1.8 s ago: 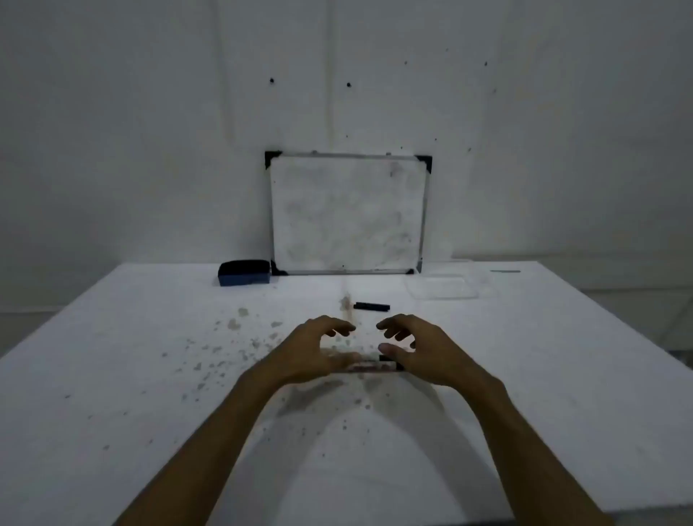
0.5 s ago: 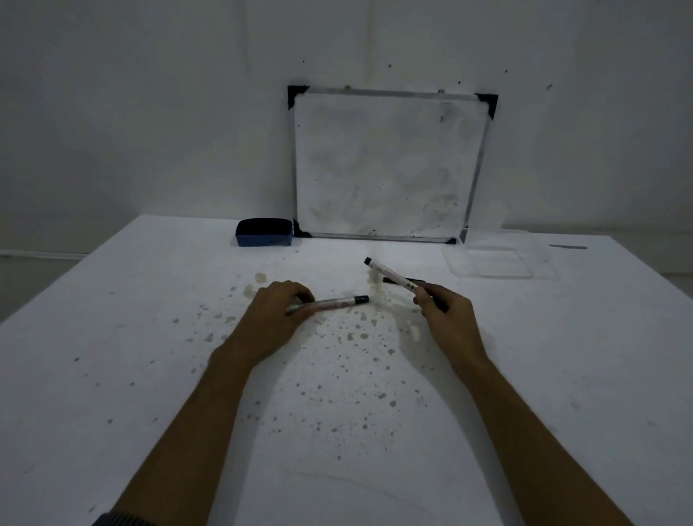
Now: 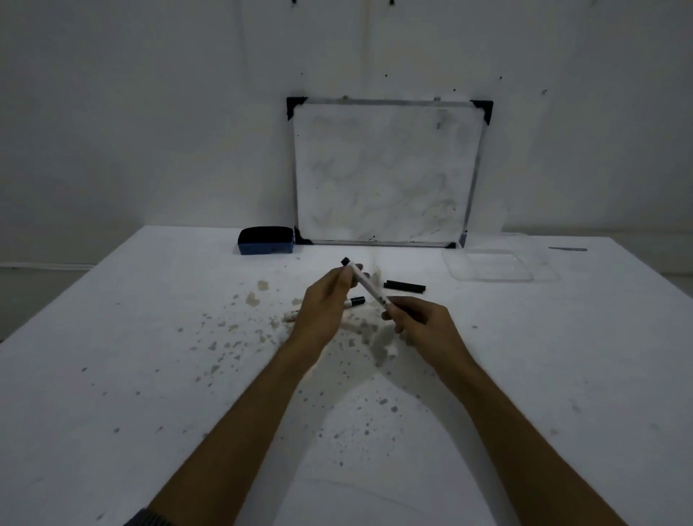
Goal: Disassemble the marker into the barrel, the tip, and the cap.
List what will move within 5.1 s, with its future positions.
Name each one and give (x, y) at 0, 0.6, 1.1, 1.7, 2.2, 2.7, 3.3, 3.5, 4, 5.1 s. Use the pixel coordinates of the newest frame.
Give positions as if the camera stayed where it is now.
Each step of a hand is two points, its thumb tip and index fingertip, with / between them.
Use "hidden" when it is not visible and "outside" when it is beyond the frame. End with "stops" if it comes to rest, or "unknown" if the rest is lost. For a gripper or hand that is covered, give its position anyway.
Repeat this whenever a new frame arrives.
white marker with black cap: (374, 292) (383, 323) (381, 330) (414, 316) (384, 311) (429, 289) (410, 295) (401, 298) (449, 283) (432, 337)
black marker end plug: (345, 261) hidden hidden (363, 320) hidden hidden hidden hidden hidden hidden
dark marker ink core: hidden hidden hidden hidden hidden hidden hidden hidden (386, 312) (459, 277)
left hand: (350, 266)/(368, 271) (375, 309)/(379, 326) (374, 314)/(371, 334) (376, 323)/(367, 321) (364, 297)/(371, 300) (374, 292)/(405, 305) (383, 303)/(409, 306) (380, 301)/(401, 307) (384, 308)/(398, 306) (452, 279)/(456, 274)
right hand: (392, 305)/(386, 299) (386, 310)/(376, 333) (383, 319)/(383, 345) (402, 310)/(400, 299) (390, 307)/(393, 297) (431, 278)/(415, 293) (398, 296)/(394, 299) (389, 296)/(387, 301) (453, 270)/(438, 284) (500, 302)/(498, 301)

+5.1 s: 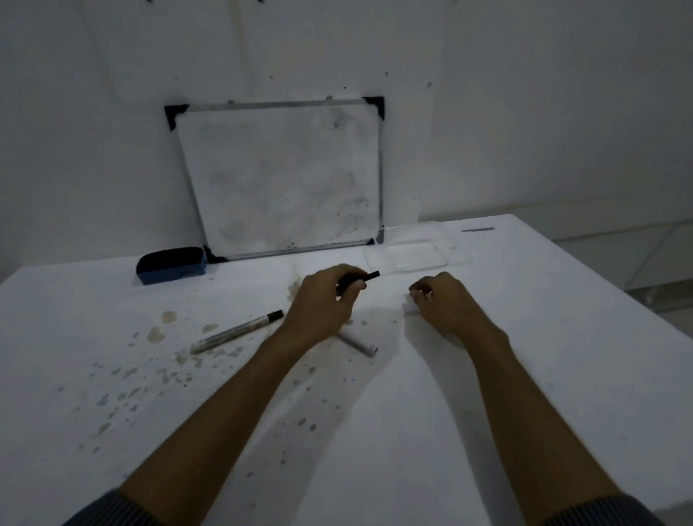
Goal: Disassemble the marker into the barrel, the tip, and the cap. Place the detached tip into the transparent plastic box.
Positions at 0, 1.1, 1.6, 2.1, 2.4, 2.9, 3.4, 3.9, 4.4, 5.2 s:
white marker with black cap: (352, 342) (352, 342) (352, 342) (335, 323) (310, 339) (263, 306) (260, 307) (261, 310) (269, 327) (249, 309)
dark marker ink core: (360, 279) (419, 265) stops
left hand: (359, 280)/(363, 274) (410, 237)/(410, 229) (336, 297)/(348, 291) (313, 334)/(310, 304) (308, 343)/(311, 322) (255, 307)/(265, 305) (259, 304)/(265, 296) (262, 306)/(266, 285) (280, 324)/(286, 302) (250, 307)/(255, 287)
right hand: (414, 293)/(413, 292) (439, 284)/(459, 272) (359, 320)/(368, 313) (341, 327)/(347, 327) (320, 329)/(317, 336) (321, 295)/(323, 285) (318, 293)/(322, 288) (319, 279)/(317, 282) (318, 287)/(322, 284) (282, 328)/(277, 305)

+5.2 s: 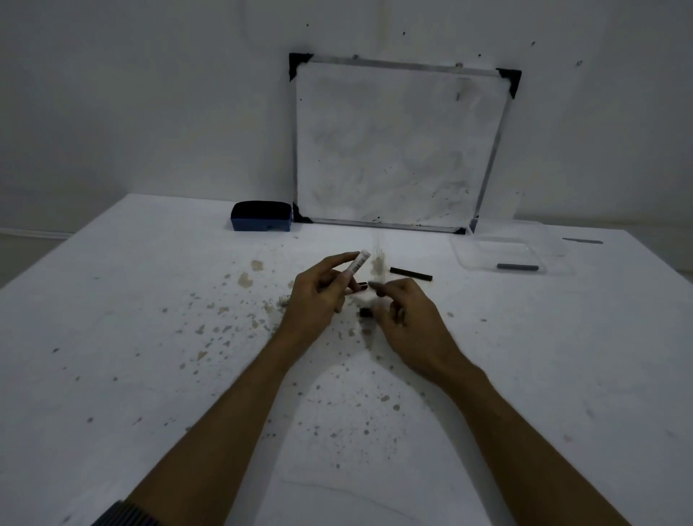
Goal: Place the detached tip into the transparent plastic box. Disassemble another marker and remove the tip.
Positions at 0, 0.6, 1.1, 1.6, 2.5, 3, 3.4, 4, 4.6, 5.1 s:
white marker with black cap: (345, 274) (362, 299) (362, 299) (364, 298) (382, 277) (346, 236) (326, 227) (331, 230) stops
white marker with red label: (286, 303) (286, 303) (286, 303) (286, 303) (286, 303) (286, 303) (286, 303) (307, 295) (359, 311) (341, 282)
black marker end plug: (366, 312) (402, 285) (395, 284) (394, 285) (403, 233) (317, 227) (302, 223) stops
black and white marker end plug: hidden hidden hidden hidden hidden hidden hidden (282, 304) (353, 259) (358, 262)
left hand: (347, 273)/(355, 253) (372, 290)/(382, 277) (375, 290)/(381, 277) (372, 289)/(381, 279) (377, 271)/(369, 268) (289, 256)/(277, 245) (293, 261)/(282, 244) (284, 254)/(284, 253) (348, 261)/(368, 273) (344, 266)/(348, 267)
right hand: (374, 300)/(371, 276) (410, 277)/(398, 273) (400, 281)/(397, 270) (400, 285)/(393, 273) (390, 269)/(382, 267) (343, 236)/(348, 228) (327, 222)/(329, 219) (303, 305)/(305, 290) (357, 275)/(350, 282) (392, 263)/(379, 299)

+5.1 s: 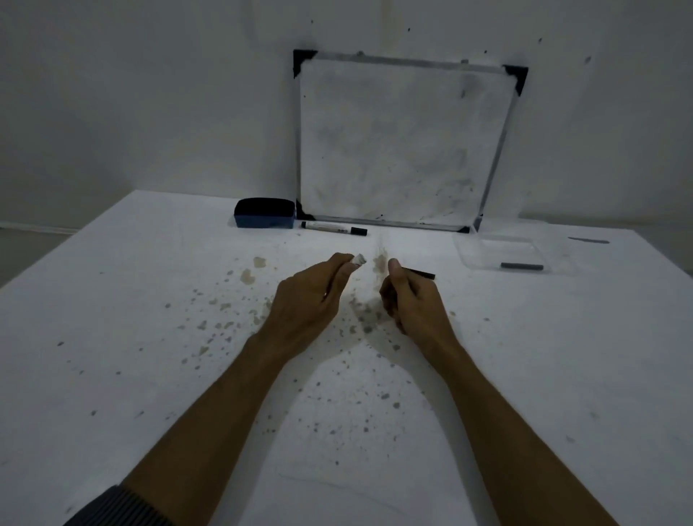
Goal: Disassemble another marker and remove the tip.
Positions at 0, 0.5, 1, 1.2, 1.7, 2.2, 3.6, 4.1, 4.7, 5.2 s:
white marker with red label: (341, 279) (372, 296) (370, 304) (373, 301) (377, 300) (373, 299) (358, 280) (341, 248) (356, 265) (314, 257)
black and white marker end plug: (360, 259) hidden hidden hidden hidden hidden (376, 301) stops
dark marker ink core: hidden hidden hidden hidden hidden hidden hidden hidden (408, 298) (392, 284)
left hand: (345, 263)/(350, 264) (375, 296)/(377, 281) (370, 284)/(358, 312) (370, 279)/(354, 315) (371, 294)/(371, 303) (371, 295)/(376, 286) (360, 275)/(337, 240) (356, 248)/(365, 249) (368, 260)/(372, 273) (314, 252)/(317, 286)
right hand: (394, 260)/(381, 296) (395, 263)/(387, 310) (387, 263)/(388, 317) (390, 269)/(389, 311) (397, 272)/(396, 307) (391, 269)/(393, 313) (403, 266)/(393, 273) (427, 264)/(389, 271) (401, 263)/(382, 281) (397, 282)/(382, 278)

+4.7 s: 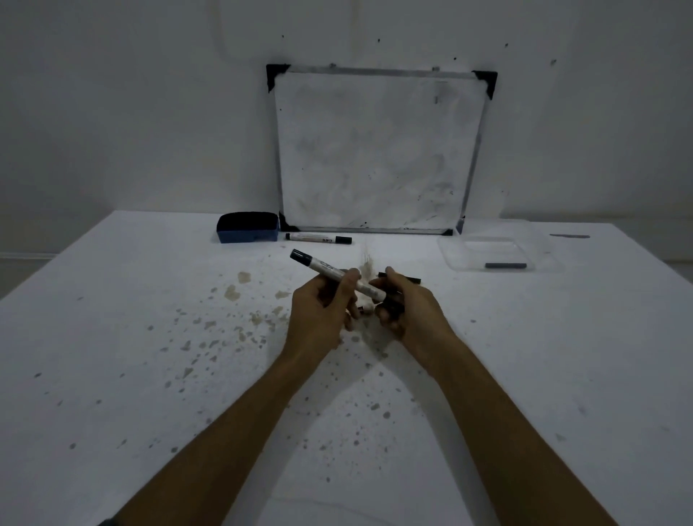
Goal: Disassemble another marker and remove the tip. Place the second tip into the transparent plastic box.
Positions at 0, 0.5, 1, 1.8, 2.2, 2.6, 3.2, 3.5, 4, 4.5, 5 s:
white marker with red label: (338, 275) (297, 269) (324, 301) (321, 304) (321, 304) (321, 304) (321, 304) (320, 302) (347, 287) (332, 284) (323, 282)
dark marker ink core: (393, 305) (377, 292) (390, 305) (514, 234) (496, 255) stops
black ink refill stick: (403, 279) (403, 279) (403, 279) (403, 279) (403, 279) (403, 279) (397, 280) (383, 281) (373, 250) (355, 261) (371, 258)
left hand: (350, 270)/(356, 282) (297, 265)/(302, 299) (328, 298)/(320, 282) (475, 312)/(482, 300) (475, 312)/(481, 301) (476, 312)/(488, 305) (339, 310)/(321, 281) (318, 312)/(305, 298) (345, 292)/(331, 274) (325, 257)/(333, 254) (331, 274)/(333, 264)
right hand: (384, 270)/(366, 290) (381, 289)/(367, 287) (386, 304)/(387, 298) (510, 235)/(508, 232) (489, 253)/(485, 251) (503, 221)/(499, 220) (402, 282)/(406, 277) (390, 283)/(389, 283) (378, 275)/(373, 259) (369, 274)/(360, 265) (389, 265)/(384, 259)

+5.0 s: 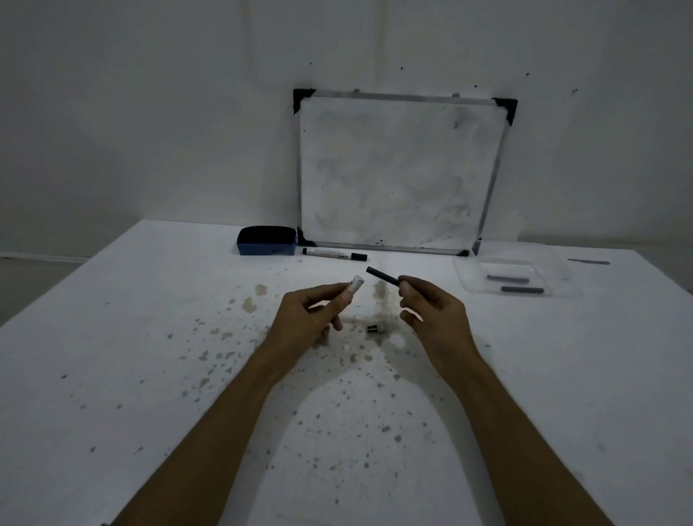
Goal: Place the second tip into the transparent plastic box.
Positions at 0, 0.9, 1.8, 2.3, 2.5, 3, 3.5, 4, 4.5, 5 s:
white marker with red label: (339, 299) (338, 311) (343, 304) (361, 314) (362, 316) (358, 317) (356, 314) (353, 303) (345, 277) (324, 257)
black and white marker end plug: (376, 329) (376, 329) (375, 319) (394, 295) (394, 296) (387, 299) (378, 297) (332, 264) (316, 264) (301, 255)
black ink refill stick: (387, 278) (386, 300) hidden hidden hidden hidden hidden hidden hidden hidden
left hand: (347, 292)/(349, 282) (354, 310)/(353, 292) (344, 291)/(348, 318) (364, 311)/(370, 297) (366, 315)/(372, 300) (358, 312)/(370, 303) (356, 308)/(366, 310) (342, 284)/(353, 279) (304, 292)/(292, 268) (302, 296)/(291, 274)
right hand: (404, 286)/(399, 280) (404, 299)/(392, 284) (382, 318)/(380, 310) (403, 291)/(393, 284) (401, 290)/(391, 286) (394, 298)/(386, 291) (387, 297)/(380, 288) (359, 302)/(372, 293) (351, 280)/(354, 272) (330, 258)/(334, 252)

